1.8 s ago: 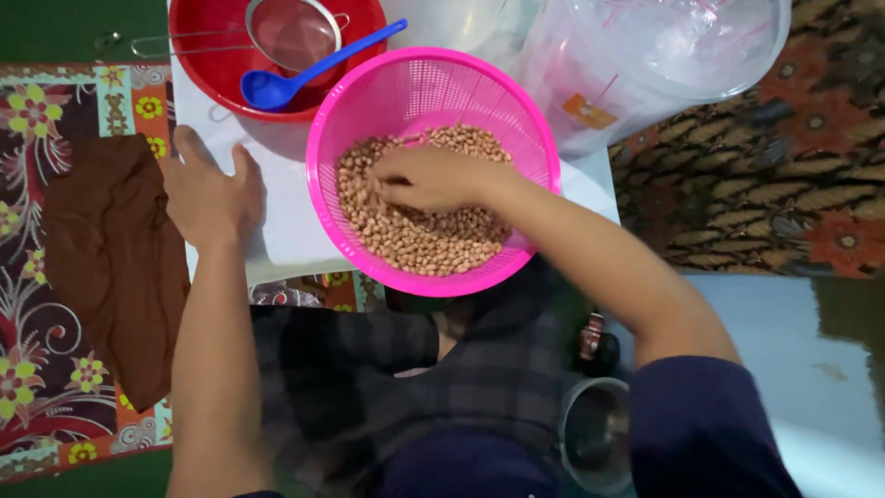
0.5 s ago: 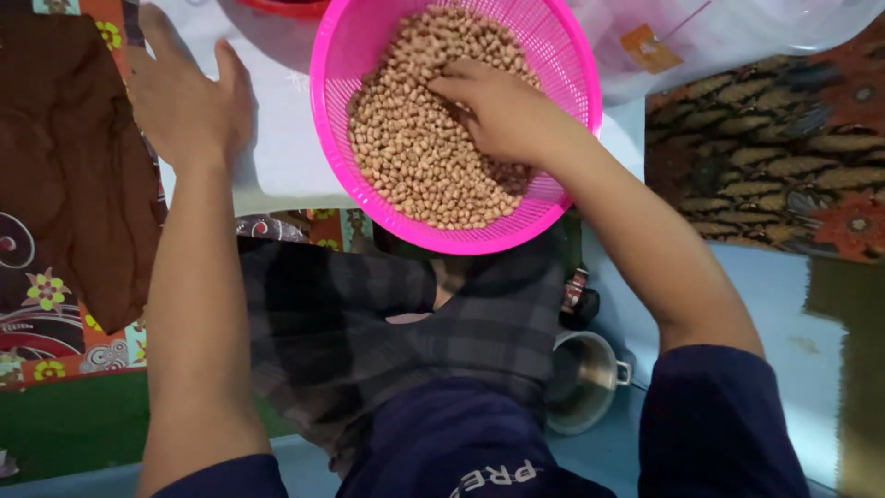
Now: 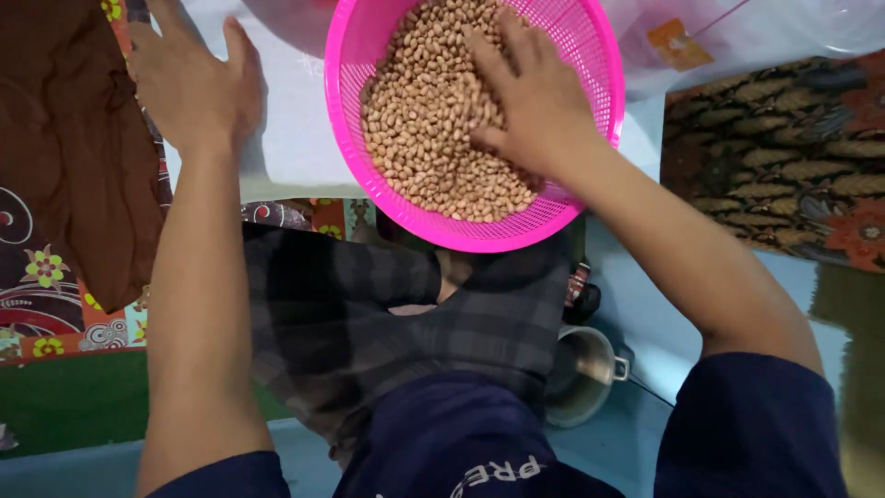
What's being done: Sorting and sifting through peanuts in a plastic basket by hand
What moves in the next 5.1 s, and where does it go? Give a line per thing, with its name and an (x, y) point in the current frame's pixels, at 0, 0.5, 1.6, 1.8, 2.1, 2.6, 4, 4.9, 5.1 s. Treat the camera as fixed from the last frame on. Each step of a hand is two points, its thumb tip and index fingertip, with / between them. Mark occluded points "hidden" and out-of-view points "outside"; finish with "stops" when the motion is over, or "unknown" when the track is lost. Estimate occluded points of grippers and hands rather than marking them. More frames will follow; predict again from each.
shelled peanuts: (445, 113) (458, 108) (466, 118) (466, 118) (452, 126) (458, 127) (450, 124) (461, 124) (463, 129)
left hand: (227, 21)/outside (231, 20)/outside (235, 24)/outside (233, 26)/outside (235, 26)/outside (243, 34)/(165, 0) stops
right hand: (468, 139)/(466, 40) (426, 158)/(422, 81) unknown

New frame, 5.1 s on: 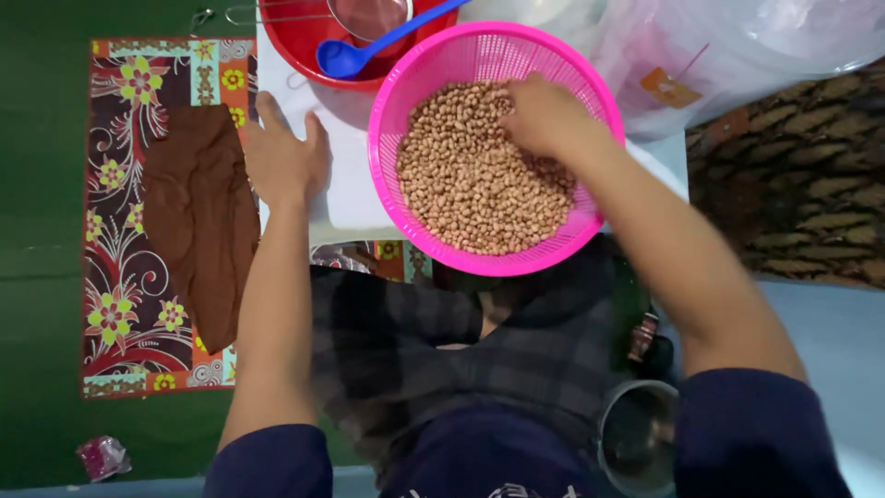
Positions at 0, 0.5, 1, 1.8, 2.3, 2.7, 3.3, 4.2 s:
shelled peanuts: (481, 172) (482, 173) (474, 179) (474, 171) (477, 173) (476, 170) (470, 159) (465, 162)
right hand: (494, 129)/(505, 100) (524, 159)/(520, 159) (472, 185)/(470, 161) (475, 220)/(491, 146) (415, 186)/(427, 116) (505, 246)/(506, 142) (478, 169)/(455, 111) (439, 122)/(444, 92)

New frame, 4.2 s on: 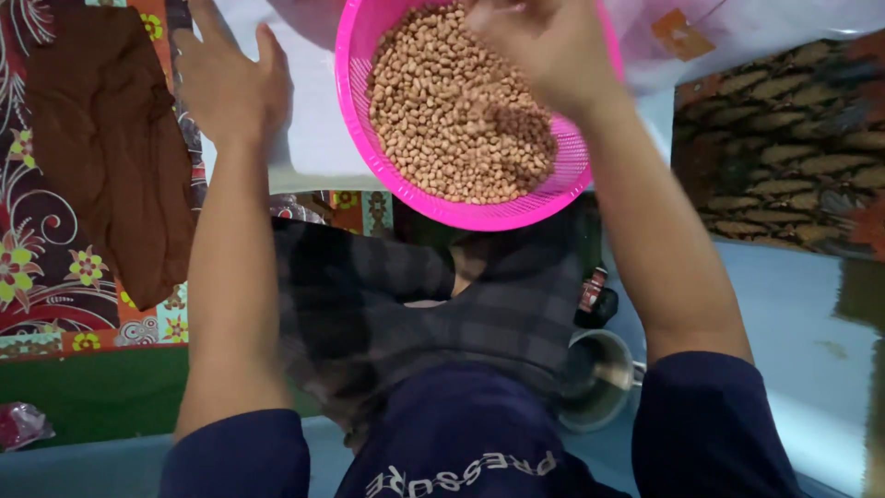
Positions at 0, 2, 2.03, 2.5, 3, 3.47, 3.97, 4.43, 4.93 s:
left hand: (260, 25)/outside (259, 26)/outside (259, 26)/outside (259, 24)/outside (259, 25)/outside (260, 27)/(200, 5) (261, 25)/outside (258, 29)/(216, 10) (257, 28)/(218, 5)
right hand: (437, 53)/(444, 14) (414, 144)/(406, 34) (413, 171)/(390, 49) (456, 98)/(452, 82) (526, 5)/(512, 21) (456, 180)/(473, 59) (462, 92)/(460, 74) outside (427, 173)/(416, 65)

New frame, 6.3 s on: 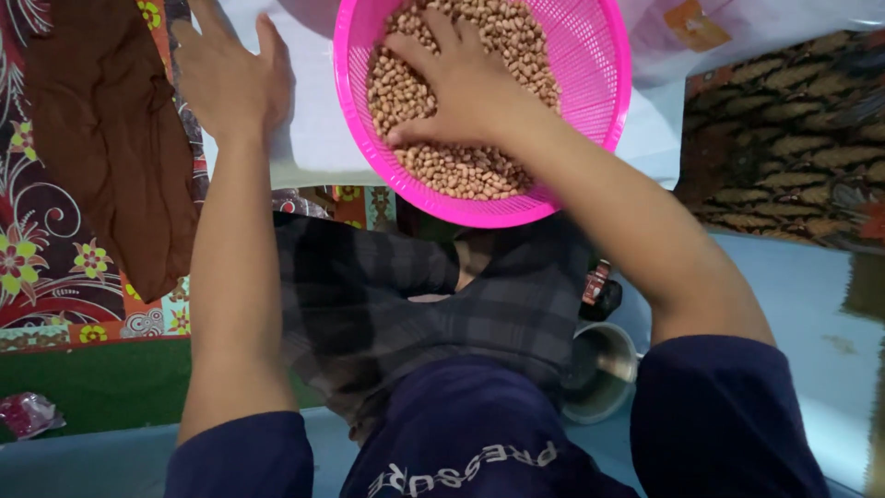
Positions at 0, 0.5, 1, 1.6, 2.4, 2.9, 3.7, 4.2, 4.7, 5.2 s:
left hand: (258, 16)/outside (256, 18)/outside (258, 18)/outside (258, 14)/outside (254, 14)/(215, 8) (256, 19)/outside (255, 19)/outside (260, 18)/outside (260, 19)/outside (258, 18)/outside
right hand: (389, 143)/(385, 38) (479, 22)/(506, 11) (488, 89)/outside (481, 135)/(484, 86) (478, 195)/(498, 68) (471, 178)/(486, 120) outside/(571, 45) (440, 184)/(418, 88) (403, 159)/(372, 102) (481, 142)/(483, 9)

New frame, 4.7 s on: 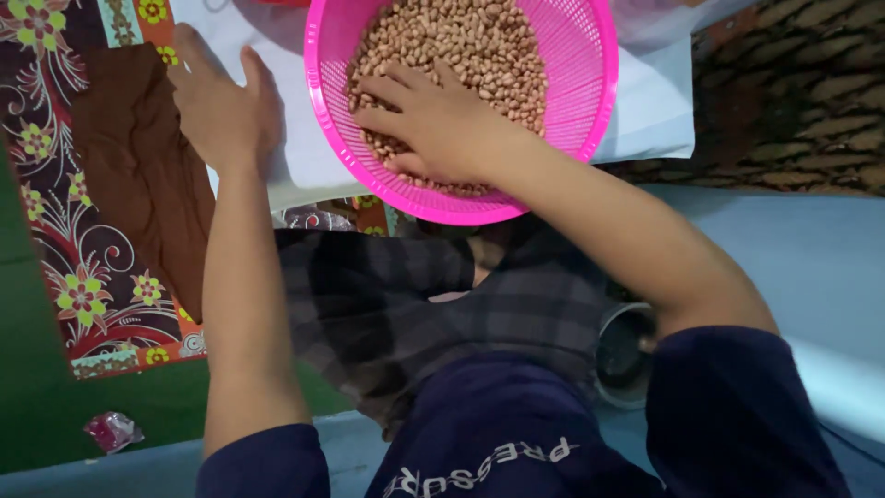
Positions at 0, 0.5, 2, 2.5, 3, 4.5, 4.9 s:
shelled peanuts: (448, 89) (441, 101) (437, 118) (442, 107) (436, 112) (448, 105) (452, 103)
right hand: (391, 167)/(354, 116) (468, 139)/(453, 5) (431, 178)/(391, 65) (451, 117)/(441, 100) outside (463, 5)/(479, 22) (435, 34)/(472, 45)

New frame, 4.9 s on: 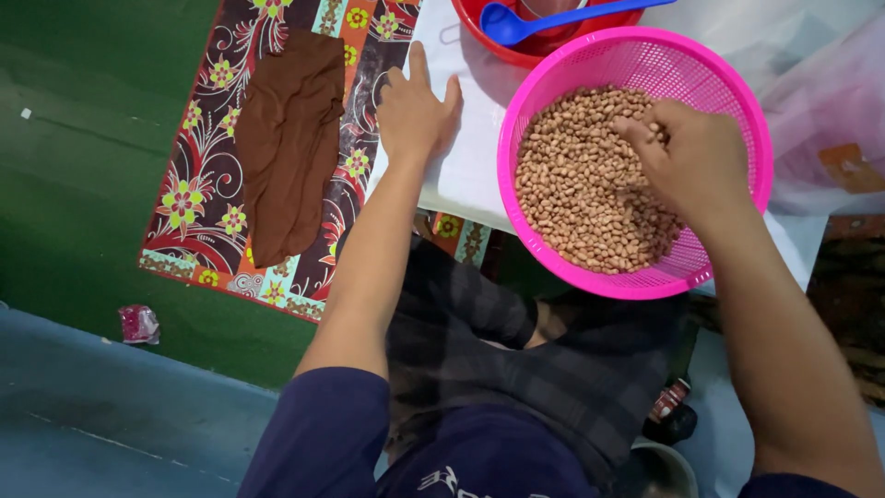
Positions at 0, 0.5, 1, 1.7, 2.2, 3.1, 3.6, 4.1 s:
left hand: (452, 76)/(414, 43) (453, 77)/(415, 43) (451, 76)/(413, 44) (451, 74)/(412, 41) (449, 72)/(422, 54) (448, 74)/(415, 60) (446, 76)/(416, 60) (448, 73)/(424, 62)
right hand: (616, 120)/(639, 140) (549, 224)/(558, 143) (589, 203)/(582, 174) (676, 106)/(706, 111) (632, 155)/(670, 125) (638, 163)/(633, 145) unknown

